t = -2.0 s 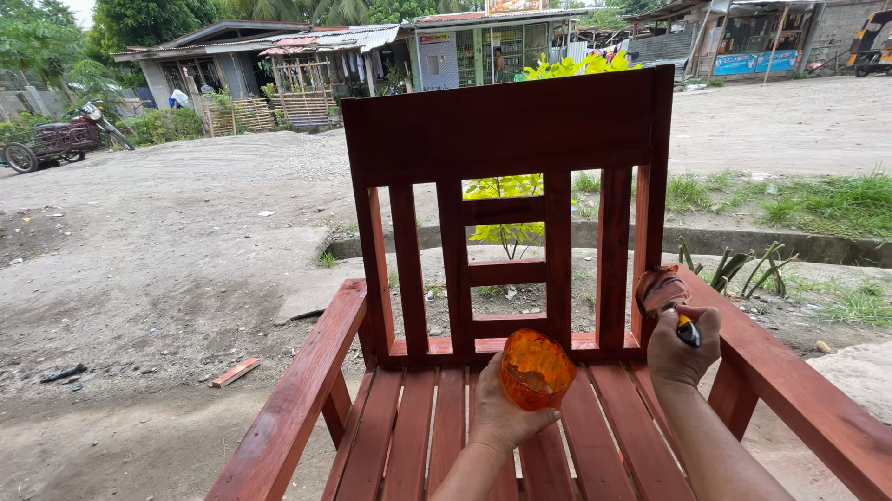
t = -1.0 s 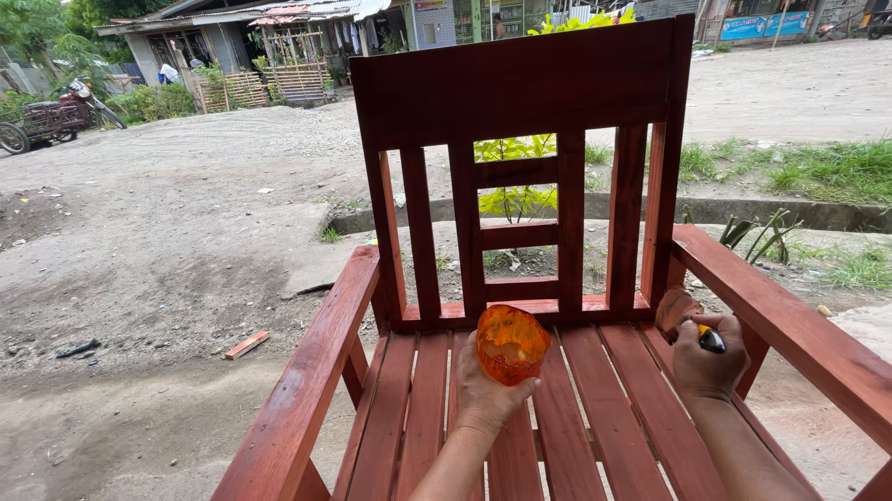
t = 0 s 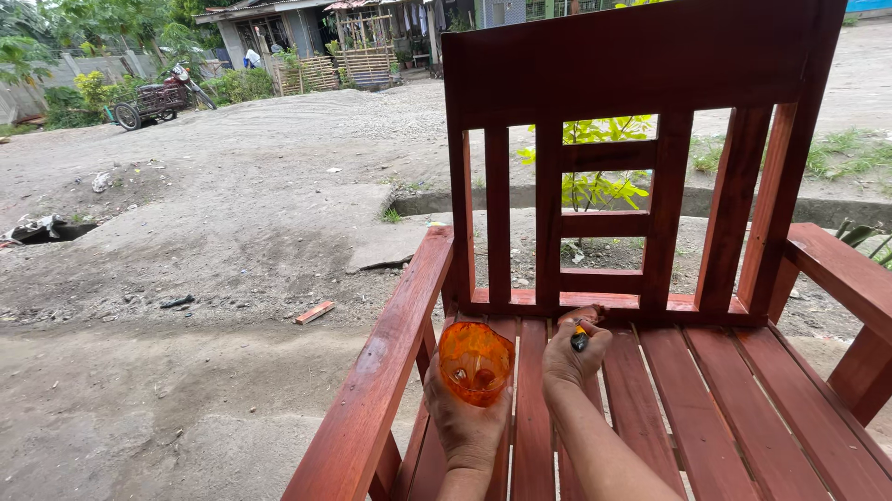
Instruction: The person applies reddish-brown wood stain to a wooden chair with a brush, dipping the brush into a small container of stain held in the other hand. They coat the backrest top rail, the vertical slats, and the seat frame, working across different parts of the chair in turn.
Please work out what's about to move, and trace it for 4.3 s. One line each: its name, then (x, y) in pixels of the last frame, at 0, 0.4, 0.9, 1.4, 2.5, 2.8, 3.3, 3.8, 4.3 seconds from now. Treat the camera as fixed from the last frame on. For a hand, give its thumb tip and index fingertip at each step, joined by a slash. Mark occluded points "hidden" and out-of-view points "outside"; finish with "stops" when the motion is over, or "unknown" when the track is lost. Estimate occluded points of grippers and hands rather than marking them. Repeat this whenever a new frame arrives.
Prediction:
paintbrush with black and yellow handle: (581, 326) (517, 321) (480, 327) (581, 331) (527, 318) (557, 301) (538, 316) (541, 280) (538, 307)
left hand: (510, 383)/(434, 344) (498, 385)/(421, 358) (497, 383)/(421, 355) (501, 381)/(426, 347) (508, 383)/(429, 348) (508, 381)/(428, 343) (510, 377)/(428, 342) (513, 378)/(432, 347) (514, 382)/(435, 343)
right hand: (570, 308)/(585, 315) (512, 332)/(511, 324) (481, 345)/(476, 329) (581, 338)/(573, 331) (534, 334)/(524, 326) (554, 291)/(561, 291) (535, 305)/(547, 307) (534, 273)/(541, 274) (532, 298)/(543, 300)

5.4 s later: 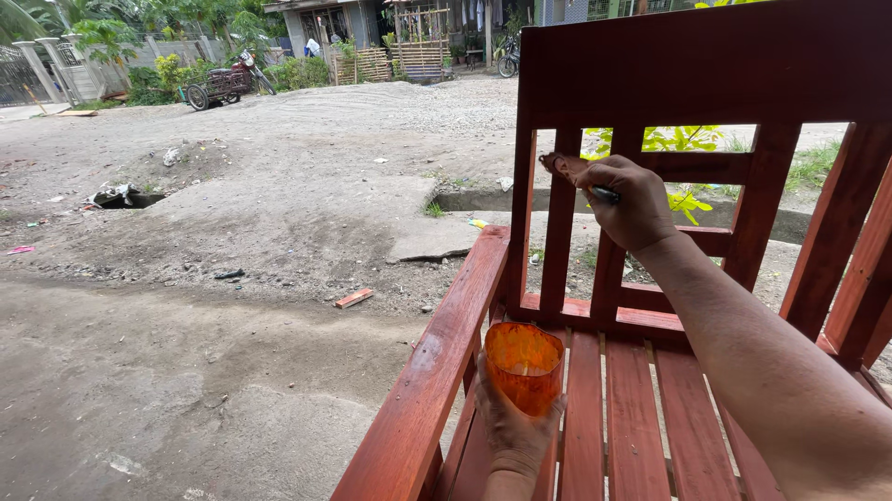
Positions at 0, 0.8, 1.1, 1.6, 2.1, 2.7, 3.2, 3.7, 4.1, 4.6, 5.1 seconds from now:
orange plastic stain container: (524, 367) (517, 370) (518, 371) (520, 370) (515, 377) (504, 401) (498, 406) (496, 405) (508, 402) (512, 402) (532, 403)
paintbrush with black and yellow handle: (578, 174) (535, 333) (535, 282) (563, 269) (547, 286) (576, 292) (516, 326) (568, 332) (649, 345) (795, 371) (856, 372)
left hand: (573, 389)/(479, 341) (555, 397)/(481, 354) (556, 395)/(477, 349) (560, 398)/(480, 349) (554, 401)/(474, 357) (548, 435)/(464, 385) (543, 444)/(459, 390) (541, 447)/(464, 392) (551, 444)/(474, 385) (553, 446)/(477, 386) (566, 448)/(493, 384)
right hand: (582, 190)/(578, 184) (546, 340)/(535, 329) (532, 286)/(532, 279) (563, 263)/(573, 264) (551, 285)/(561, 278) (588, 299)/(595, 290) (514, 335)/(507, 328) (569, 350)/(560, 342) (649, 355)/(641, 346) (791, 377)/(781, 365) (836, 360)/(834, 355)

